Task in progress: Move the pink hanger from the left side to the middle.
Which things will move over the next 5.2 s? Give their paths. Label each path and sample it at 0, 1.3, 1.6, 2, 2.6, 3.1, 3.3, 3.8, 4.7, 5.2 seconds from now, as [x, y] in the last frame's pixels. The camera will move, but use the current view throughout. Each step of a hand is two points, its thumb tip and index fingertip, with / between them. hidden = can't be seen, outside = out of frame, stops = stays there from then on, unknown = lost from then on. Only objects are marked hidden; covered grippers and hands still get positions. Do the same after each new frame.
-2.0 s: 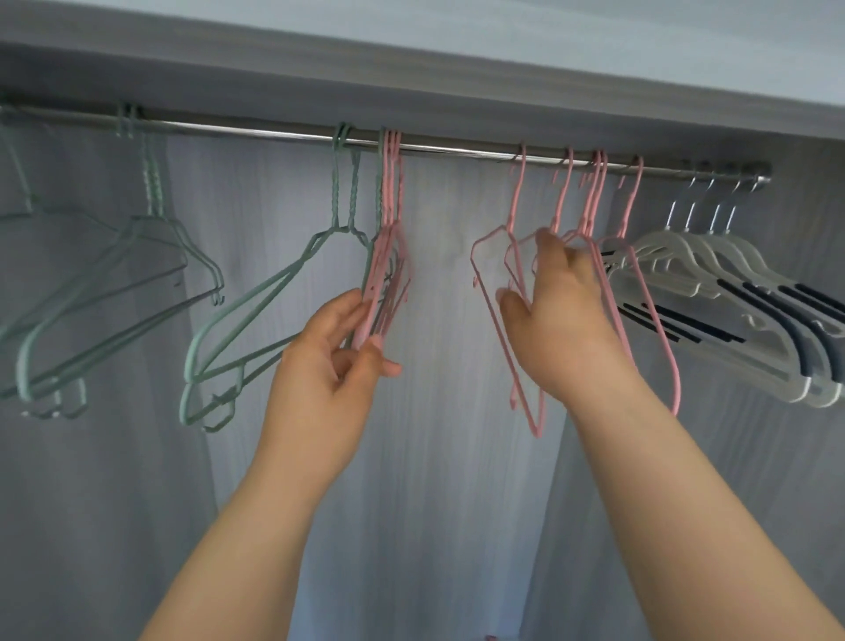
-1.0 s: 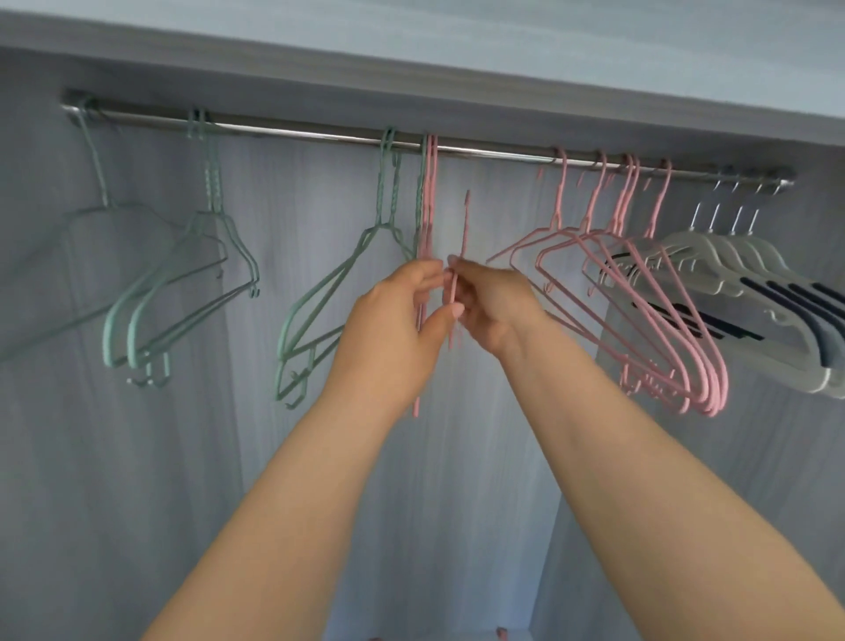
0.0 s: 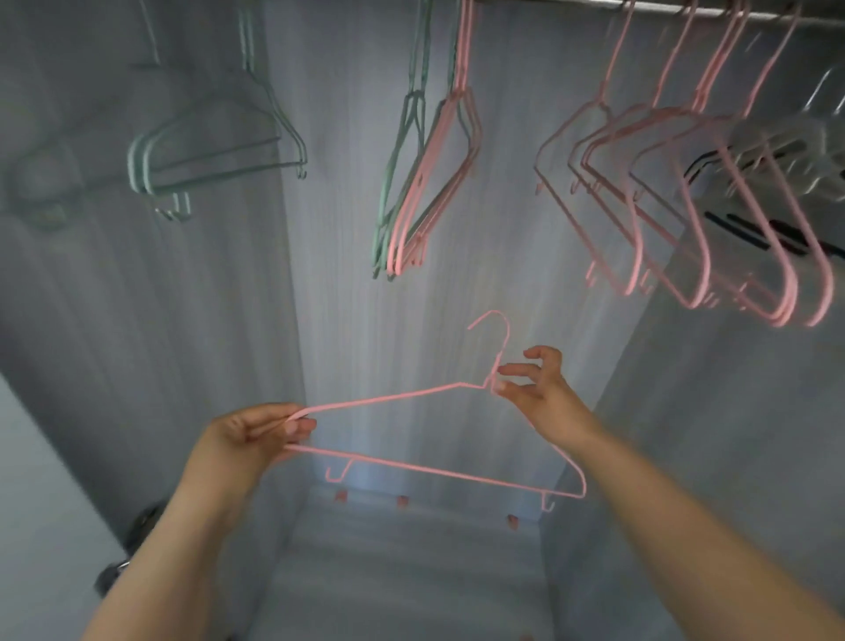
pink wire hanger: [449, 430] [532, 396] [518, 340] [549, 218] [565, 203] stops
pink wire hanger: [437, 178] [437, 178] [437, 178] [437, 178] [437, 178] [456, 180] [406, 175] [313, 168] [518, 183] [505, 182]
pink wire hanger: [429, 178] [429, 178] [429, 178] [429, 178] [429, 178] [429, 178] [397, 166] [292, 149] [254, 129] [245, 127]
green wire hanger: [421, 178] [421, 178] [421, 178] [421, 178] [421, 178] [421, 178] [376, 141] [279, 141] [252, 135] [252, 135]
green wire hanger: [403, 178] [403, 178] [403, 178] [403, 178] [403, 178] [403, 178] [382, 175] [275, 160] [239, 136] [239, 136]
green wire hanger: [395, 178] [395, 178] [395, 178] [395, 178] [395, 178] [395, 178] [377, 188] [259, 166] [223, 130] [223, 130]
left hand: [299, 424]/[315, 415] [510, 458]/[507, 428] [585, 478]/[572, 440] [565, 360]/[583, 331] [510, 282]/[501, 234] [491, 266]/[462, 180] [421, 263]/[376, 197] [349, 250]/[298, 181] [356, 227]/[306, 147] [268, 219]/[264, 170]
right hand: [496, 387]/[509, 368] [566, 408]/[544, 403] [547, 341]/[526, 328] [565, 210]/[544, 192] [573, 173]/[582, 139] [466, 171]/[453, 183] [406, 165]/[385, 170] [331, 139]/[320, 151] [534, 175]/[524, 179] [272, 130]/[289, 159]

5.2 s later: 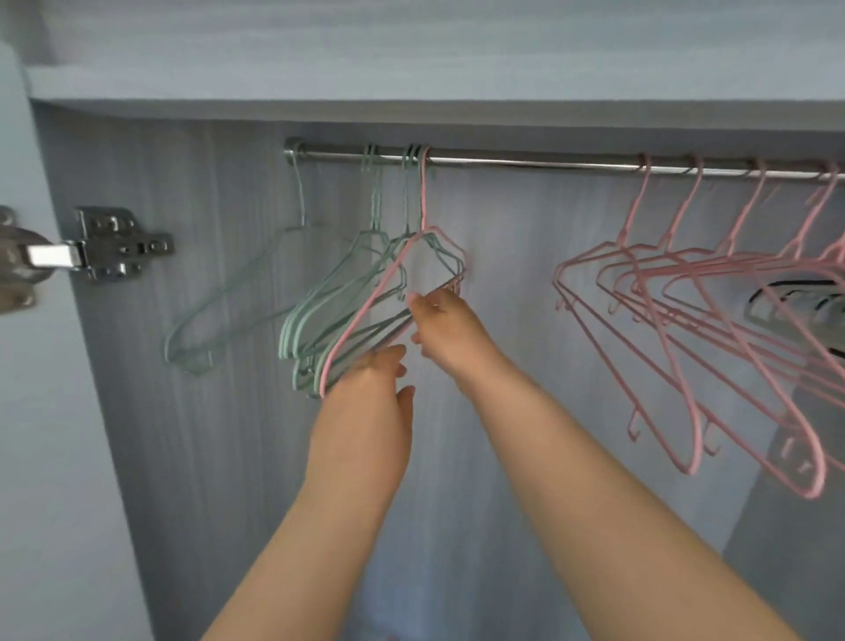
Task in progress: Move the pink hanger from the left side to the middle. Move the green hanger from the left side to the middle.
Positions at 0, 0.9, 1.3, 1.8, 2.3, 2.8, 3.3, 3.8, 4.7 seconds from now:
pink wire hanger: [396, 297] [488, 286] [554, 304] [545, 323] stops
green wire hanger: [383, 301] [383, 301] [383, 301] [383, 301] [383, 301] [398, 305] [469, 310] [441, 306] [434, 317]
green wire hanger: [370, 297] [370, 297] [370, 297] [370, 297] [370, 297] [370, 297] [370, 297] [370, 297] [392, 267]
left hand: [405, 378]/[404, 331] [458, 379]/[465, 337] [570, 402]/[568, 325] [494, 395]/[499, 353] [388, 380]/[365, 314] [398, 393]/[413, 355] [453, 405]/[462, 360] [358, 349]/[352, 300] [353, 288]/[367, 293]
right hand: [406, 289]/[411, 308] [447, 298]/[442, 275] [548, 311]/[540, 315] [544, 314]/[566, 292] [409, 295]/[433, 250] [402, 319]/[405, 317] [476, 329]/[458, 336] [432, 270]/[468, 210] [377, 249]/[368, 245]

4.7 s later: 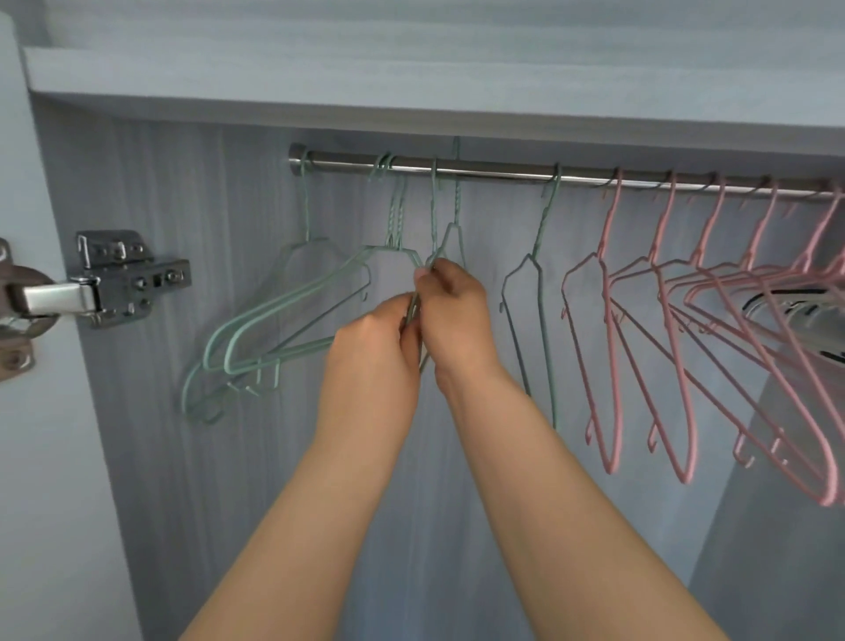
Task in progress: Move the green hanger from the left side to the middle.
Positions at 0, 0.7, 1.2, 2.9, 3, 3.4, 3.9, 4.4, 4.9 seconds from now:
green wire hanger: [442, 291] [406, 514] [434, 605] [436, 397] [442, 362] [458, 354] [475, 346] stops
green wire hanger: [425, 284] [425, 284] [425, 284] [425, 284] [425, 284] [425, 284] [423, 336] [446, 335] [446, 335]
green wire hanger: [341, 307] [341, 307] [341, 307] [341, 307] [341, 307] [341, 307] [341, 307] [354, 320] [372, 287]
green wire hanger: [321, 304] [321, 304] [321, 304] [321, 304] [321, 304] [321, 304] [321, 304] [351, 315] [346, 317]
left hand: [408, 317]/[422, 321] [339, 461]/[350, 456] [285, 527]/[305, 520] unknown
right hand: [420, 271]/[406, 265] [477, 514]/[477, 472] [551, 607]/[569, 565] [441, 348]/[450, 298] [454, 304]/[455, 263] unknown

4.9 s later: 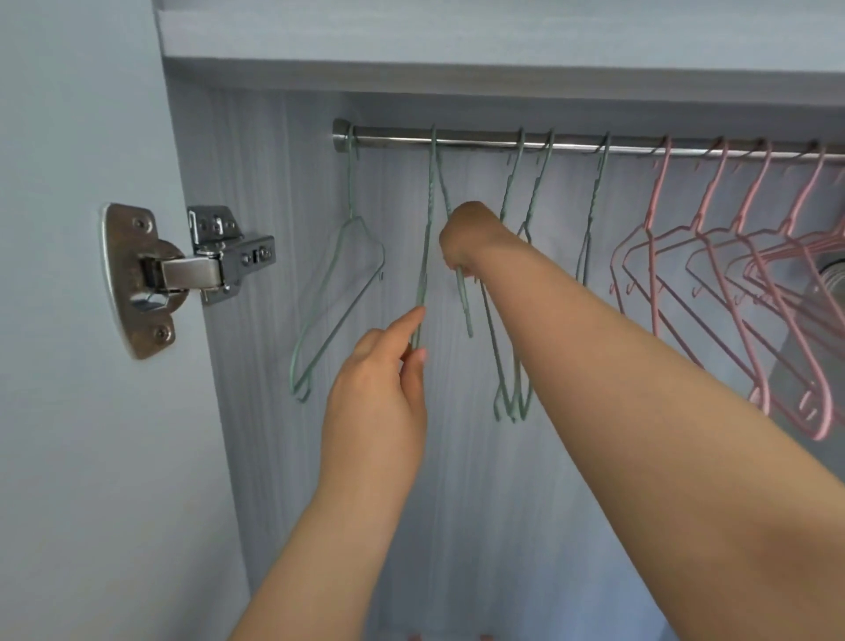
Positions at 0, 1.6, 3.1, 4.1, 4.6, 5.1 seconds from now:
green wire hanger: [458, 258] [408, 546] [451, 304] [494, 307] stops
green wire hanger: [421, 291] [411, 280] [411, 280] [406, 247] [422, 486] [515, 601]
left hand: [419, 346]/[426, 299] outside [411, 317]/[399, 288] [375, 231]/[376, 237] [343, 494]/[363, 513] outside
right hand: [455, 243]/[452, 243] [442, 436]/[454, 443] [441, 265]/[447, 263] [487, 426]/[452, 367] [499, 563]/[477, 530] [593, 558]/[630, 584]

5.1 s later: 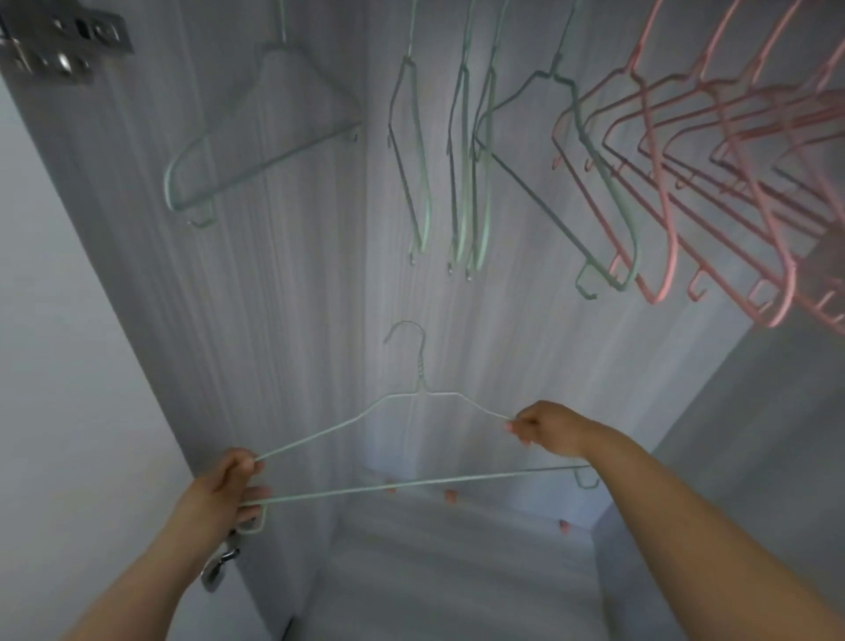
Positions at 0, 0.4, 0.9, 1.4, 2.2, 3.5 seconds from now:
green wire hanger: [420, 443] [409, 385] [315, 219] [302, 114] [296, 110] [307, 135]
green wire hanger: [264, 126] [264, 126] [264, 126] [264, 126] [252, 131] [235, 115]
left hand: [248, 460]/[260, 471] [334, 486]/[317, 448] [253, 432]/[257, 339] [233, 194]/[240, 186] [213, 208]/[221, 195] [265, 200]/[248, 148]
right hand: [502, 423]/[525, 445] [441, 433]/[406, 422] [286, 267]/[285, 220] [284, 133]/[267, 85] [207, 143]/[248, 139] [255, 141]/[309, 145]

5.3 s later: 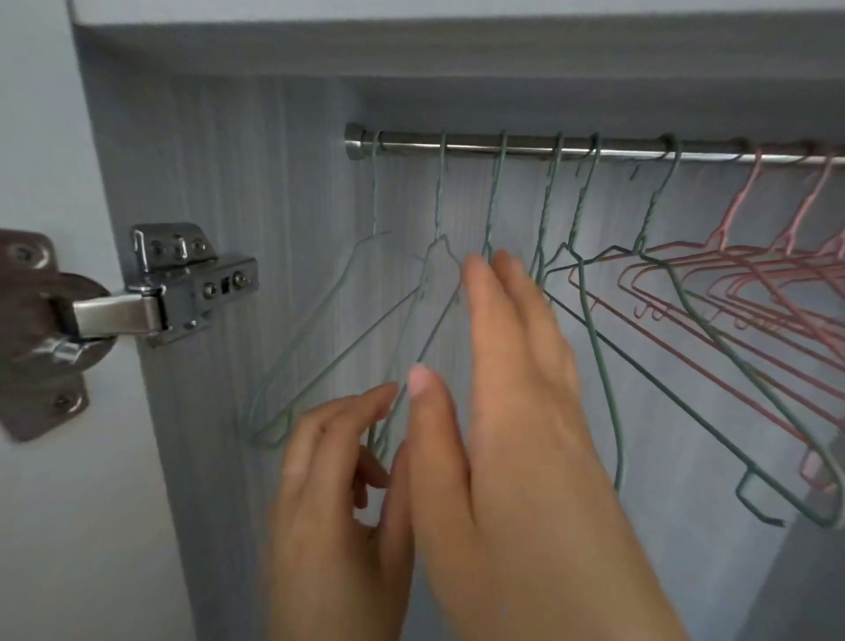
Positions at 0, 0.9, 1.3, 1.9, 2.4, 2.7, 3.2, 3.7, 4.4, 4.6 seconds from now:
green wire hanger: [588, 350] [588, 350] [588, 350] [588, 350] [588, 350] [588, 350] [588, 350] [588, 350] [597, 356] [613, 350]
green wire hanger: [539, 271] [539, 271] [539, 271] [530, 342] [507, 343] [499, 342] [513, 333] [509, 344] stops
green wire hanger: [486, 258] [483, 330] [459, 336] stops
green wire hanger: [416, 330] [416, 330] [416, 330] [416, 330] [404, 324] [411, 322] [401, 321] [410, 331] stops
left hand: [416, 432]/[419, 405] [484, 459]/[499, 440] [447, 445]/[464, 434] [456, 422]/[449, 361] [385, 367]/[378, 343] [368, 353]/[374, 344] [358, 348]/[350, 320] [410, 358]/[385, 310] [609, 483]/[616, 428] [612, 477]/[624, 476]
right hand: [410, 365]/[428, 222] [481, 361]/[460, 351] [465, 334]/[458, 326] [497, 344]/[515, 315] [492, 343]/[503, 314] [490, 341]/[503, 312] [486, 336]/[514, 315] [599, 358]/[623, 300] [576, 355]/[552, 319] [581, 348]/[552, 311]

